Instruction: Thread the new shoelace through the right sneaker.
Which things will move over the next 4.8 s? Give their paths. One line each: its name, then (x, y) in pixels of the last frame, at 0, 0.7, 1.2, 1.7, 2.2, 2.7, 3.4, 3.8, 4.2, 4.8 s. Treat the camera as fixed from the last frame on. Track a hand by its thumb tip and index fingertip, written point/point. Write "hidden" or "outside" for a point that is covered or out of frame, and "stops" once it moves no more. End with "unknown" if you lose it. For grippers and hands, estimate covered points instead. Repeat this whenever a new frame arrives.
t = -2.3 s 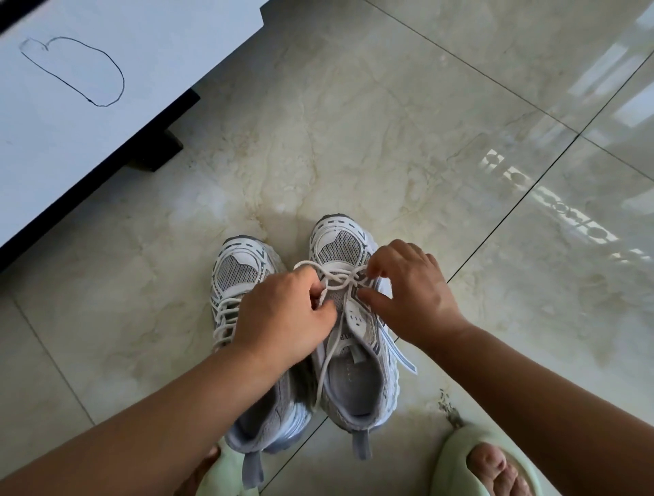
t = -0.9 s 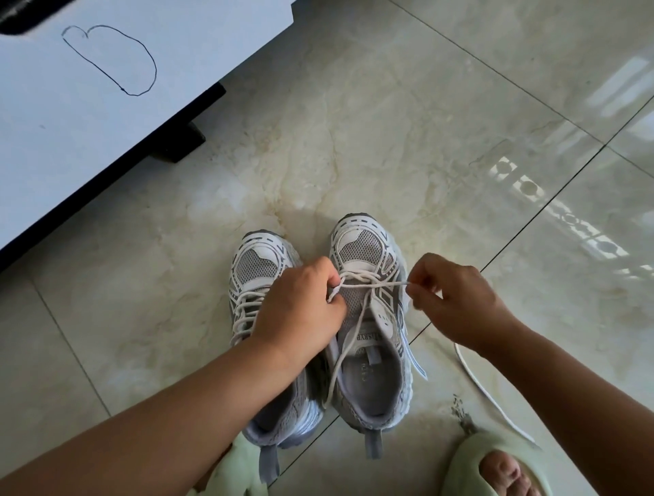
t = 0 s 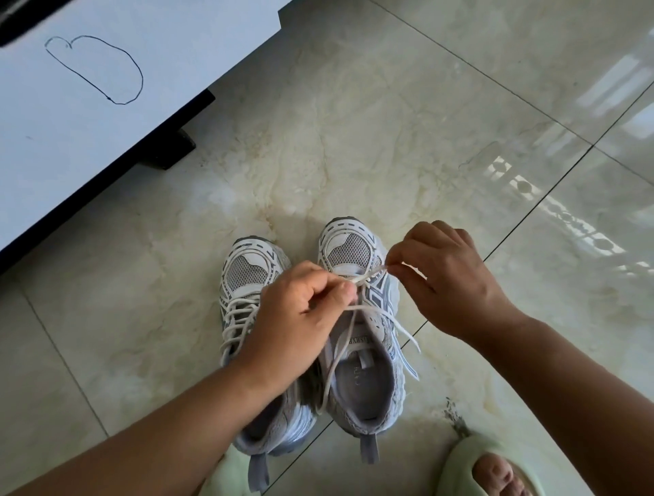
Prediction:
white shoelace: (363, 281) (348, 279) (365, 287) (369, 281) (366, 279) (367, 279) (351, 297) (349, 295) (369, 286) (350, 293)
left hand: (356, 282)/(355, 295) (331, 282)/(335, 285) (377, 300)/(363, 303) (367, 308)/(362, 297) (368, 307)/(365, 292) (374, 298)/(367, 287) (325, 299)/(320, 308) (272, 295)/(269, 282) (364, 320)/(360, 306) (220, 276)/(215, 282)
right hand: (393, 260)/(389, 265) (397, 260)/(387, 259) (381, 295)/(372, 290) (395, 286)/(389, 288) (385, 288)/(377, 291) (381, 297)/(376, 299) (381, 319)/(399, 323) (385, 325)/(402, 328) (373, 308)/(392, 316) (396, 307)/(409, 321)

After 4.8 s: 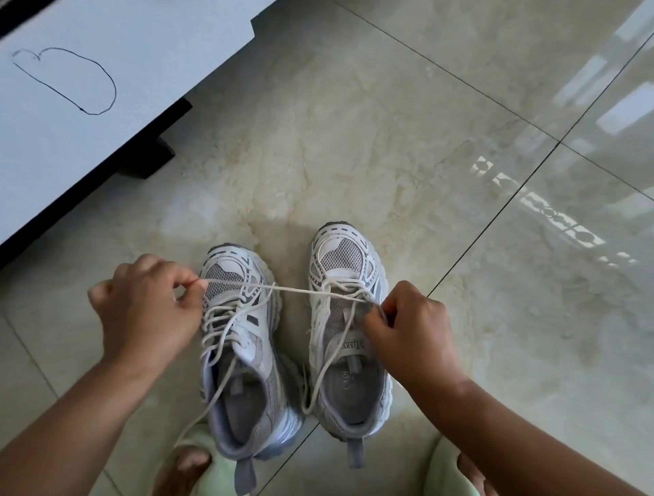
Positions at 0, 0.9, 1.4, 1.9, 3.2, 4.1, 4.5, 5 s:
white and grey sneaker: (349, 329) (345, 330) (336, 340) (336, 340) (336, 340) (337, 331) stops
white shoelace: (332, 294) (335, 291) (321, 283) (332, 272) (303, 284) (324, 281) stops
left hand: (200, 282)/(195, 289) (282, 285)/(282, 294) (317, 272)/(321, 265) (242, 305)/(287, 297) (294, 289)/(309, 255) (310, 292)/(318, 291) stops
right hand: (374, 304)/(387, 318) (366, 296)/(378, 306) (312, 288)/(296, 248) (381, 237)/(378, 241) (301, 286)/(317, 303) (322, 308)/(321, 301) stops

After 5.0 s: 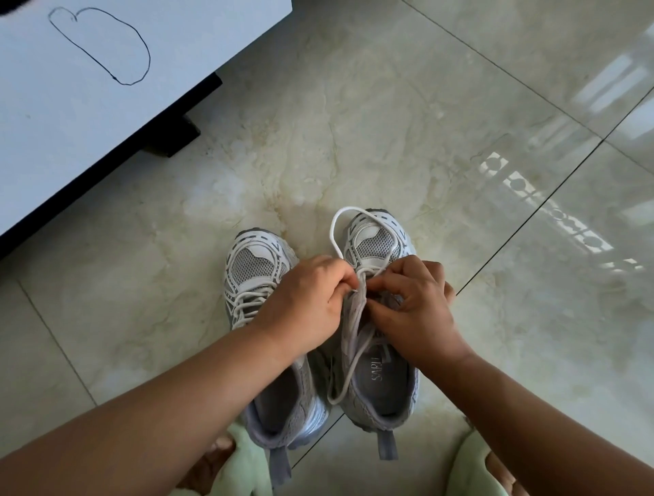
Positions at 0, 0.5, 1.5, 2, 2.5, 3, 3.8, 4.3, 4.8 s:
white shoelace: (363, 272) (365, 271) (370, 282) (380, 283) (370, 282) (376, 281) (395, 269) (394, 275) (390, 272)
left hand: (342, 282)/(353, 280) (358, 283)/(356, 282) (360, 297)/(349, 283) (348, 299)/(345, 295) (346, 294)/(340, 292) (338, 298)/(336, 294) (416, 287)/(404, 281) (379, 282)/(378, 273) (424, 308)/(387, 307)
right hand: (356, 295)/(354, 290) (357, 295)/(358, 296) (396, 292)/(400, 269) (428, 273)/(430, 283) (387, 285)/(388, 281) (439, 278)/(437, 280) (422, 271)/(419, 262) (420, 271)/(407, 241) (423, 279)/(409, 274)

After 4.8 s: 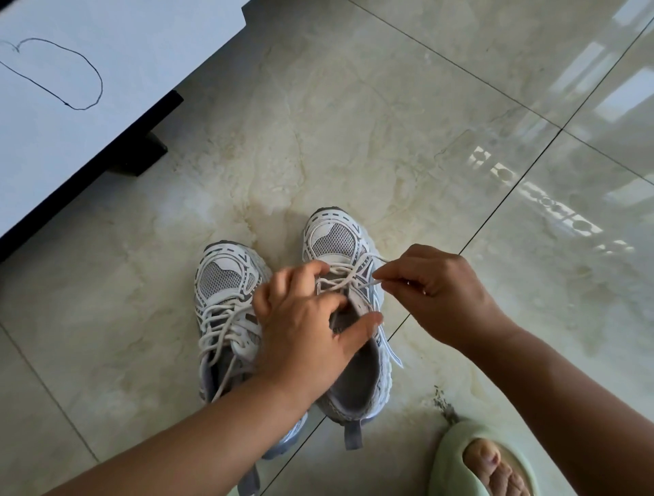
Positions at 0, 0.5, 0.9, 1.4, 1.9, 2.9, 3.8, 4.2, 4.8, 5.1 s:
white and grey sneaker: (347, 315) (348, 316) (347, 316) (347, 316) (349, 317) (347, 315) (347, 318) (350, 318) (355, 281) (357, 282)
white shoelace: (353, 276) (355, 277) (354, 279) (327, 292) (349, 278) (345, 288) (342, 293) (345, 294) (355, 289) (356, 288)
left hand: (382, 310)/(353, 310) (373, 309)/(362, 298) (357, 302)/(351, 303) (251, 306)/(241, 313) (357, 303)/(345, 306) (341, 324)/(323, 326) (337, 304)/(334, 304) (323, 305)/(321, 295) (322, 299)/(314, 311) (321, 297)/(318, 307)
right hand: (384, 281)/(371, 276) (377, 293)/(371, 296) (356, 310)/(365, 285) (370, 311)/(390, 322) (368, 314)/(388, 323) (369, 316)/(354, 318) (373, 315)/(361, 308) (371, 317)/(387, 321) (382, 315)/(396, 322) (383, 319)/(396, 324)

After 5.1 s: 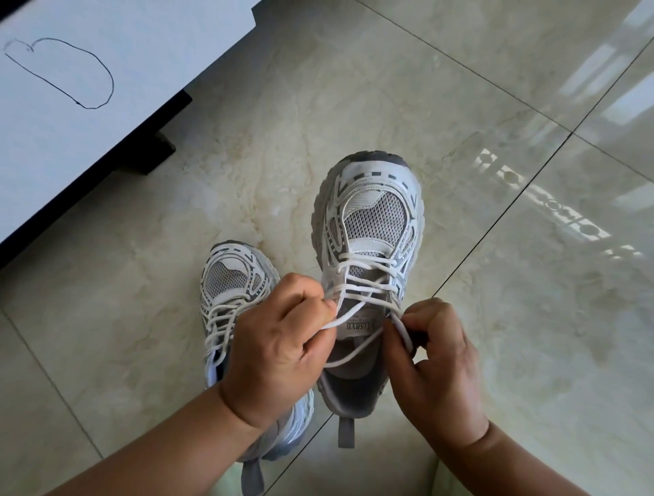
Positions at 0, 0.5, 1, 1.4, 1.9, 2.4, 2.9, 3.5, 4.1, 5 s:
white and grey sneaker: (365, 284) (363, 292) (365, 327) (364, 344) (362, 337) stops
white shoelace: (364, 290) (361, 287) (359, 303) (364, 316) (368, 306) (371, 305) (367, 307) (372, 302) (374, 299) (365, 302)
left hand: (328, 298)/(326, 309) (321, 293)/(322, 298) (332, 311)/(329, 317) (357, 312)/(341, 325) (338, 323)/(361, 285) (338, 323)/(350, 287) (342, 324)/(355, 283) (338, 323)/(354, 284) (358, 297)/(347, 301) (355, 285)/(342, 295)
right hand: (390, 321)/(404, 327) (387, 321)/(402, 330) (381, 328)/(403, 343) (373, 329)/(389, 340) (398, 299)/(408, 301) (405, 297)/(417, 306) (377, 315)/(400, 352) (414, 314)/(418, 301) (407, 308)/(415, 317) (385, 338)/(396, 335)

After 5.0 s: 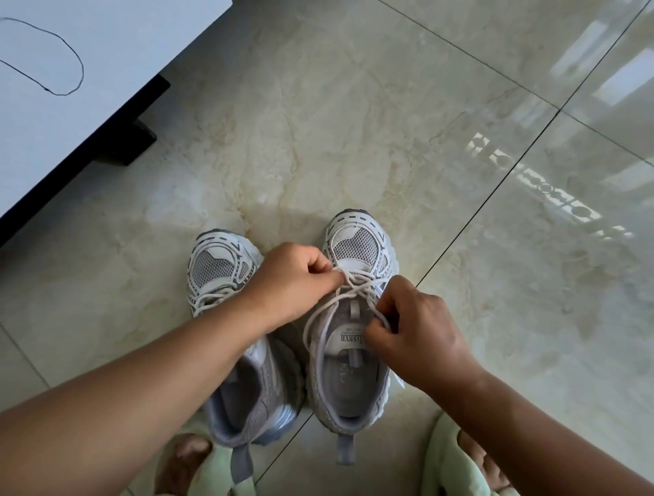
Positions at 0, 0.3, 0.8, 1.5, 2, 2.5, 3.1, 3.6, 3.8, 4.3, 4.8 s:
white shoelace: (353, 286) (349, 285) (346, 282) (347, 285) (340, 286) (347, 289) (346, 288) (343, 291) (339, 294) (330, 300) (339, 284)
left hand: (342, 270)/(329, 280) (334, 270)/(313, 292) (325, 270)/(296, 291) (323, 288)/(321, 282) (325, 288)/(311, 291) (335, 301)/(331, 296) (330, 274)/(332, 254) (374, 340)/(336, 352) (344, 300)/(289, 335) (312, 279)/(305, 269) (284, 252)/(285, 253)
right hand: (373, 321)/(383, 318) (375, 319)/(386, 317) (375, 317)/(384, 315) (375, 320)/(385, 317) (375, 319)/(384, 315) (373, 317)/(383, 314) (372, 320)/(385, 314) (358, 322)/(352, 313) (368, 321)/(367, 336) (342, 304)/(342, 298) (361, 295)/(358, 288)

